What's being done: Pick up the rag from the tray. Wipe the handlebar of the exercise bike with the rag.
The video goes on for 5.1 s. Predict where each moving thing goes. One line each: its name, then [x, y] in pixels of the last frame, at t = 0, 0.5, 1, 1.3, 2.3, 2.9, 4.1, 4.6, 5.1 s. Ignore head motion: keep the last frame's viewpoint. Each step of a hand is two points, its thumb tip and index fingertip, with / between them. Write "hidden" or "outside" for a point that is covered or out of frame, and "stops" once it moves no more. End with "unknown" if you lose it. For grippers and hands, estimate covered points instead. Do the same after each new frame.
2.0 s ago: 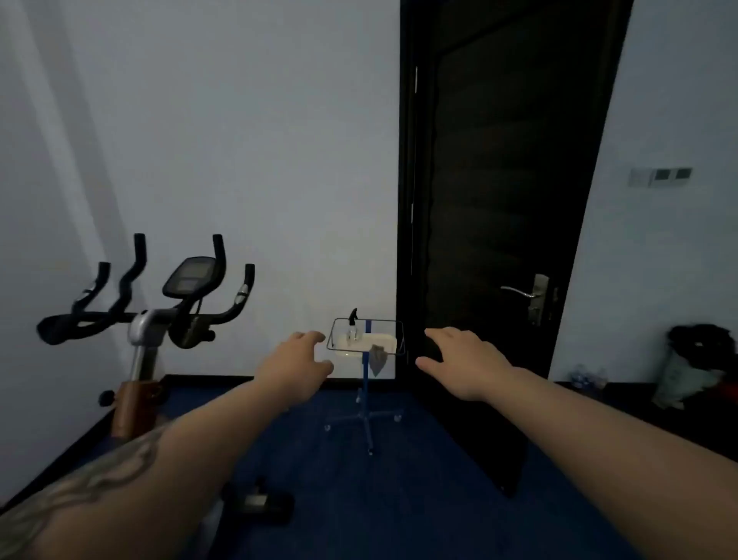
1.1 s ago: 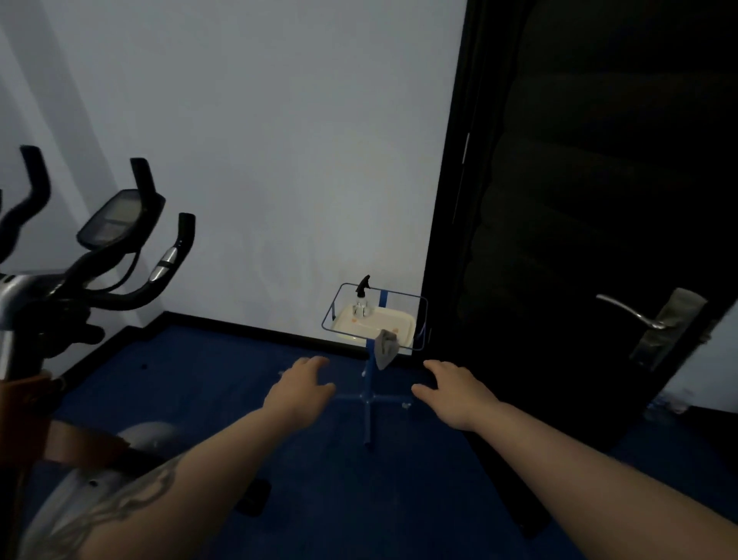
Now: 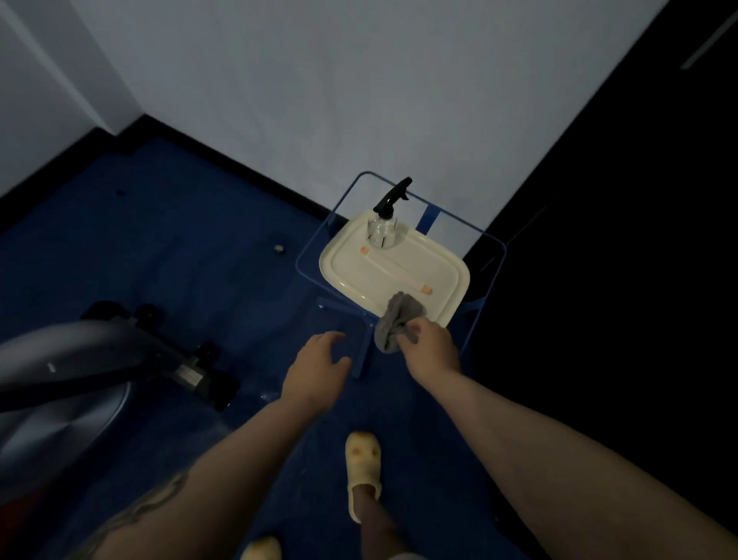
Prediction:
gray rag: [397, 320] [395, 318] [302, 343] [120, 417] hidden outside outside outside outside
left hand: [346, 355]/[341, 331] [320, 361]/[315, 344] [232, 379]/[227, 355] outside unknown
right hand: [401, 333]/[406, 325] [385, 314]/[390, 321] [304, 328]/[305, 330] [55, 434]/[37, 441] unknown

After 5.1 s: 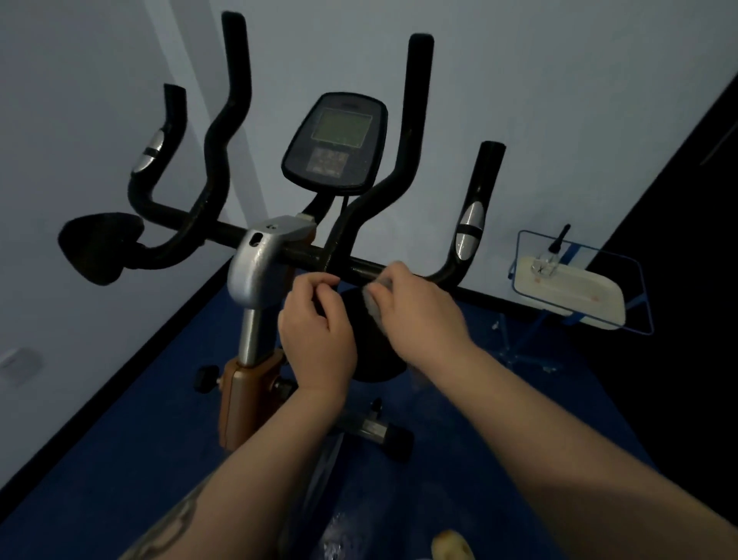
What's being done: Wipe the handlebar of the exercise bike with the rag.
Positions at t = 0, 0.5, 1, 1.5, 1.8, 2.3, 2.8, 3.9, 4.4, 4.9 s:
gray rag: [372, 301] [387, 322] [411, 343] [356, 306] [354, 328] [427, 280] [376, 276] [464, 222] [472, 188] [480, 170]
left hand: [322, 285]/[338, 281] [324, 297]/[344, 298] [326, 326]/[341, 313] [320, 361]/[328, 332] [313, 364]/[325, 336] [332, 296]/[334, 271] [335, 284]/[338, 274] [410, 245]/[409, 251] [410, 247]/[411, 256] [411, 245]/[412, 257]
right hand: [374, 278]/[381, 289] [381, 306]/[388, 292] [383, 306]/[386, 300] [363, 365]/[355, 356] [343, 362]/[333, 352] [407, 261]/[400, 245] [375, 281]/[368, 275] [472, 190]/[464, 200] [459, 170]/[476, 171] [504, 146]/[486, 147]

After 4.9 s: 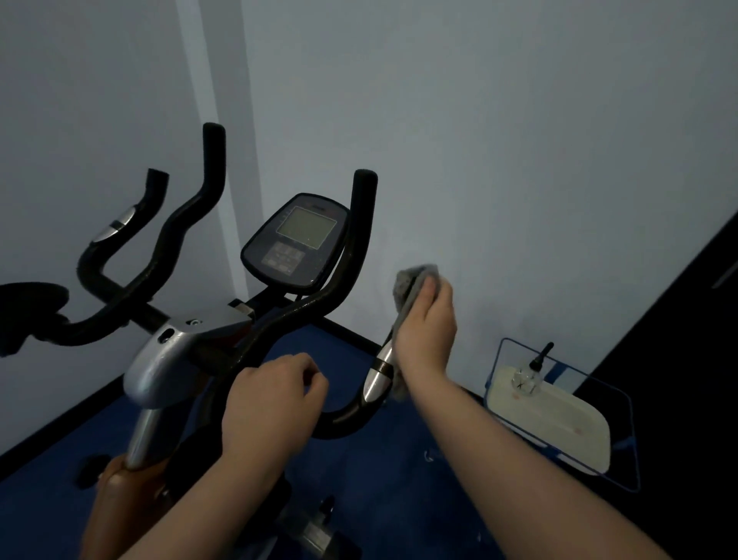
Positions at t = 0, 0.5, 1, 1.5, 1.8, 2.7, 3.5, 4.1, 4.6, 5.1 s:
gray rag: [408, 294] [414, 282] [388, 343] [312, 417] [312, 452] [316, 469] [416, 332] [413, 334] [356, 373] [299, 395]
left hand: [315, 366]/[316, 378] [314, 363]/[315, 374] [305, 361]/[308, 365] [211, 408]/[218, 402] [201, 413]/[212, 413] [188, 422]/[203, 420] [196, 410]/[209, 408] [197, 414]/[208, 418] [208, 411]/[217, 418] [185, 416]/[201, 417]
right hand: [431, 278]/[420, 272] [438, 273]/[424, 271] [373, 371]/[367, 350] [305, 433]/[326, 408] [290, 429]/[297, 399] [285, 437]/[296, 402] [390, 297]/[398, 293] [422, 283]/[416, 289] [331, 418]/[328, 405] [263, 383]/[247, 372]

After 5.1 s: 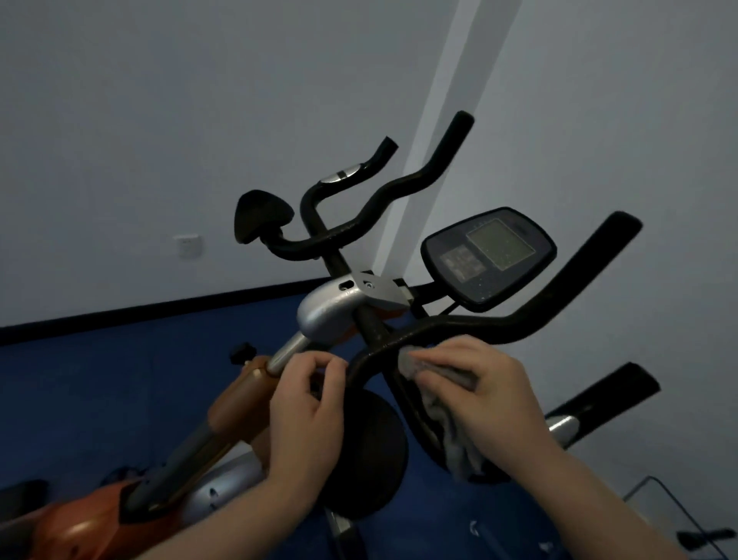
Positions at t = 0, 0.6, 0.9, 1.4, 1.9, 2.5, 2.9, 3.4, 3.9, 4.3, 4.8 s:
gray rag: [444, 404] [350, 353] [418, 333] [478, 349] [458, 330] [442, 341] [418, 319] [455, 340] [447, 333] [425, 331] [491, 337]
left hand: [337, 359]/[349, 368] [325, 353]/[342, 365] [322, 359]/[339, 369] [374, 335]/[384, 322] [366, 337]/[389, 319] [363, 340]/[384, 329] [368, 340]/[385, 330] [371, 341]/[383, 327] [368, 340]/[383, 327] [352, 324]/[371, 323] [384, 312]/[398, 308]
right hand: [415, 372]/[407, 354] [358, 354]/[346, 350] [413, 327]/[397, 319] [473, 301]/[463, 285] [469, 298]/[464, 283] [436, 333]/[430, 297] [414, 347]/[398, 314] [471, 311]/[486, 298] [446, 313]/[455, 291] [433, 323]/[426, 296] [522, 301]/[518, 273]

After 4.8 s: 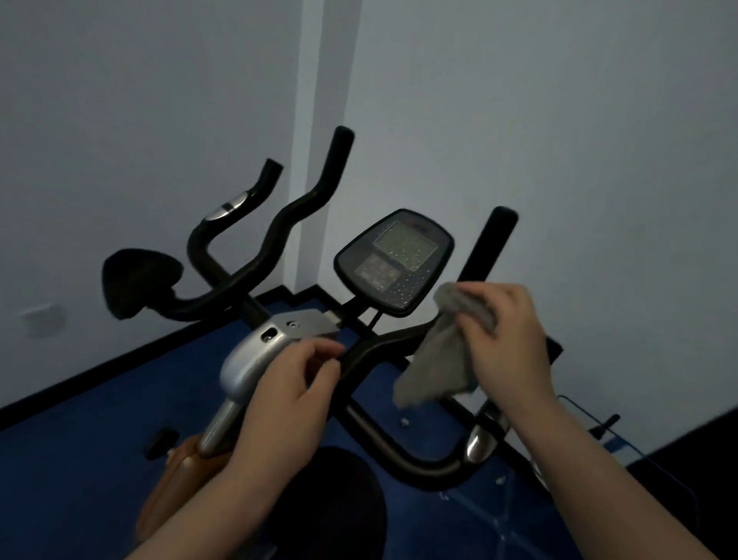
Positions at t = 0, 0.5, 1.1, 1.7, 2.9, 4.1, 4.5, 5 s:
gray rag: [443, 350] [467, 315] [456, 336] [531, 243] [456, 297] [409, 346] [360, 352] [325, 401]
left hand: [336, 358]/[350, 350] [396, 317]/[412, 323] [404, 319]/[413, 323] [405, 325]/[415, 328] [405, 320]/[416, 326] [316, 367]/[333, 360] [300, 387]/[319, 380] [286, 393]/[308, 394]
right hand: [461, 308]/[452, 283] [475, 284]/[465, 271] [462, 312]/[466, 308] [541, 214]/[522, 201] [461, 286]/[455, 279] [408, 312]/[411, 302] [360, 358]/[351, 352] [308, 405]/[299, 397]

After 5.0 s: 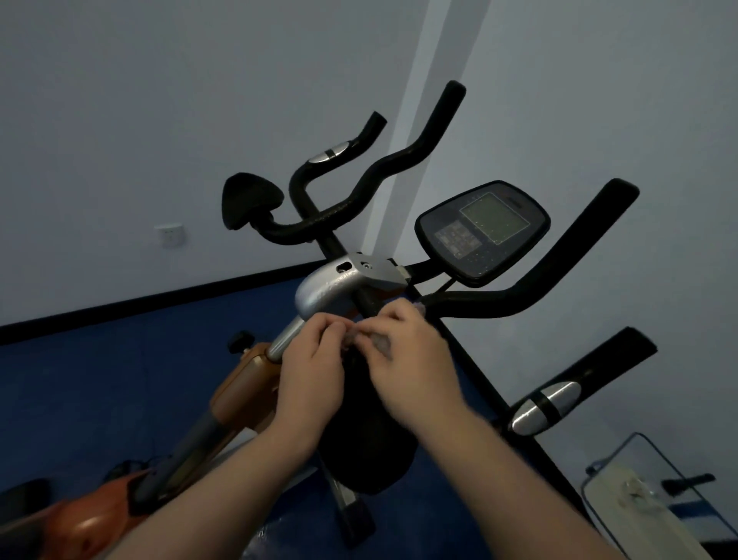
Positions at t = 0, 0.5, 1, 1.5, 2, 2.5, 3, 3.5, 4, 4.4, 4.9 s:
gray rag: [371, 339] [398, 359] [472, 301] [400, 313] [404, 314] [412, 311] [366, 294] [360, 309] [363, 287] [433, 387] [410, 354]
left hand: [338, 324]/[357, 330] [329, 338]/[351, 335] [341, 325]/[363, 330] [337, 331]/[358, 337] [345, 332]/[365, 336] [349, 329]/[368, 339] [354, 340]/[364, 347] [349, 339]/[360, 351] [346, 335]/[359, 350] [344, 336]/[361, 348] [383, 344]/[392, 344]
right hand: [356, 338]/[350, 330] [362, 329]/[353, 318] [446, 312]/[473, 279] [398, 315]/[398, 310] [403, 313]/[395, 308] [401, 286]/[394, 277] [362, 290]/[374, 286] [363, 319]/[365, 311] [359, 296]/[363, 288] [428, 397]/[430, 386] [396, 355]/[405, 338]

